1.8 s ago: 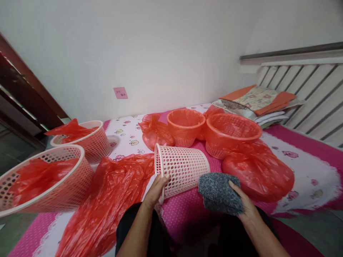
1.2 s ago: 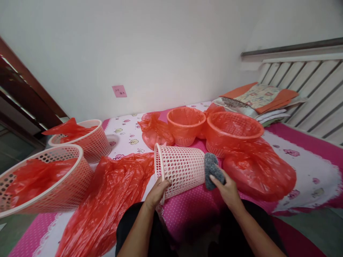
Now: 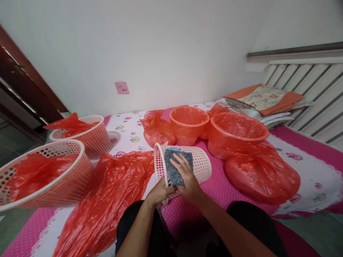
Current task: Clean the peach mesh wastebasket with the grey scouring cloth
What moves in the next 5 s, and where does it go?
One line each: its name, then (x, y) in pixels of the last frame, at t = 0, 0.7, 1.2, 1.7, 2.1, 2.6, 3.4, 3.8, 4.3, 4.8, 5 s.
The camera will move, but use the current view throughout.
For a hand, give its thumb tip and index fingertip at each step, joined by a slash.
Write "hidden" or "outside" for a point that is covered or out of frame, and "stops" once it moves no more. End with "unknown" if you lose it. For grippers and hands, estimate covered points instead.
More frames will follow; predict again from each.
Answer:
grey scouring cloth: (178, 166) (177, 172) (181, 182) (183, 195) (182, 200) (183, 205) (185, 208) (186, 209) (217, 206) (230, 175) (224, 170)
left hand: (180, 190)/(181, 174) (161, 166)/(172, 162) (167, 170)/(175, 169) (168, 169)/(179, 168) (168, 169)/(179, 169) (174, 174)/(180, 174) (175, 180)/(177, 172) (176, 185)/(179, 176) stops
right hand: (176, 179)/(170, 160) (173, 192)/(167, 167) (179, 201)/(172, 180) (187, 214)/(173, 198) (188, 216)/(171, 204) (188, 223)/(173, 212) (187, 224)/(177, 216) (194, 224)/(179, 212) (225, 201)/(220, 200) (233, 175)/(232, 169) (220, 172)/(222, 164)

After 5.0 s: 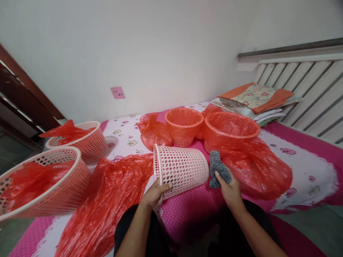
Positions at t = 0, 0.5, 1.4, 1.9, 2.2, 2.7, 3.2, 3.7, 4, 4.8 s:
grey scouring cloth: (219, 168) (209, 169) (200, 161) (188, 161) (184, 161) (177, 164) (173, 169) (174, 173) (174, 169) (175, 182)
left hand: (174, 186)/(175, 175) (173, 187)/(176, 175) (172, 186)/(175, 176) (173, 186)/(175, 174) (173, 187)/(175, 174) (173, 186)/(174, 174) (175, 186)/(175, 172) (172, 189)/(174, 174) (162, 174)/(168, 171) (162, 171)/(169, 170)
right hand: (215, 171)/(217, 163) (209, 179)/(210, 162) (197, 172)/(193, 154) (186, 173)/(179, 155) (183, 178)/(174, 157) (177, 180)/(166, 160) (174, 183)/(161, 168) (172, 186)/(162, 172) (172, 183)/(162, 168) (175, 198)/(163, 184)

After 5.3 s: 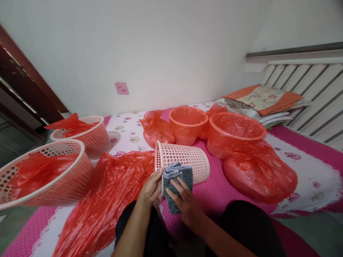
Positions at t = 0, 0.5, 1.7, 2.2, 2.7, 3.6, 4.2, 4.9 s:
grey scouring cloth: (178, 186) (178, 194) (174, 212) (198, 220) (240, 180) (206, 163) (190, 161) (177, 162)
left hand: (164, 168)/(171, 168) (164, 167)/(173, 165) (171, 178)/(172, 173) (174, 182)/(179, 175) (174, 183)/(177, 176) (173, 184)/(176, 173) (176, 185)/(178, 170) (177, 186)/(178, 171)
right hand: (179, 200)/(166, 189) (178, 208)/(166, 199) (172, 229)/(164, 217) (200, 219)/(192, 211) (248, 178)/(245, 173) (206, 174)/(204, 157) (190, 173)/(183, 155) (180, 179)/(168, 156)

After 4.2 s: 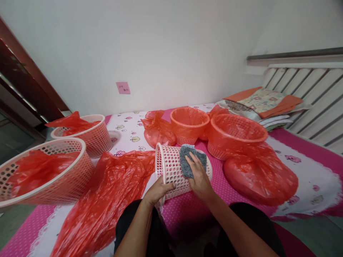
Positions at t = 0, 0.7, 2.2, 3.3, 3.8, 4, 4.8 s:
grey scouring cloth: (192, 161) (179, 163) (175, 165) (177, 166) (177, 169) (178, 171) (180, 182)
left hand: (178, 185)/(180, 170) (178, 186)/(180, 171) (172, 188)/(177, 174) (164, 167)/(171, 166) stops
right hand: (191, 174)/(185, 155) (181, 179)/(170, 157) (172, 170)/(168, 157) (168, 175)/(168, 156) (171, 180)/(167, 163) (172, 182)/(168, 165) (180, 198)/(168, 184)

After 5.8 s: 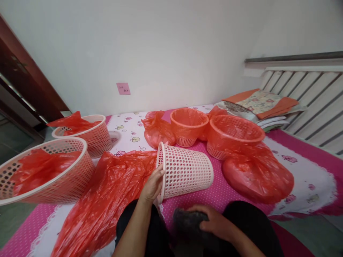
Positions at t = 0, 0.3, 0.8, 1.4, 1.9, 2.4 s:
grey scouring cloth: (190, 225) (227, 201) (208, 165) (206, 158) (186, 155) (176, 162)
left hand: (166, 170)/(172, 163) (174, 177)/(177, 173) (172, 182)/(176, 173) (173, 182)/(177, 174) (173, 183)/(178, 173) (174, 179)/(178, 172)
right hand: (202, 229)/(186, 215) (241, 196)/(229, 185) (203, 175)/(206, 160) (206, 167)/(204, 156) (182, 164)/(179, 152) (174, 177)/(165, 163)

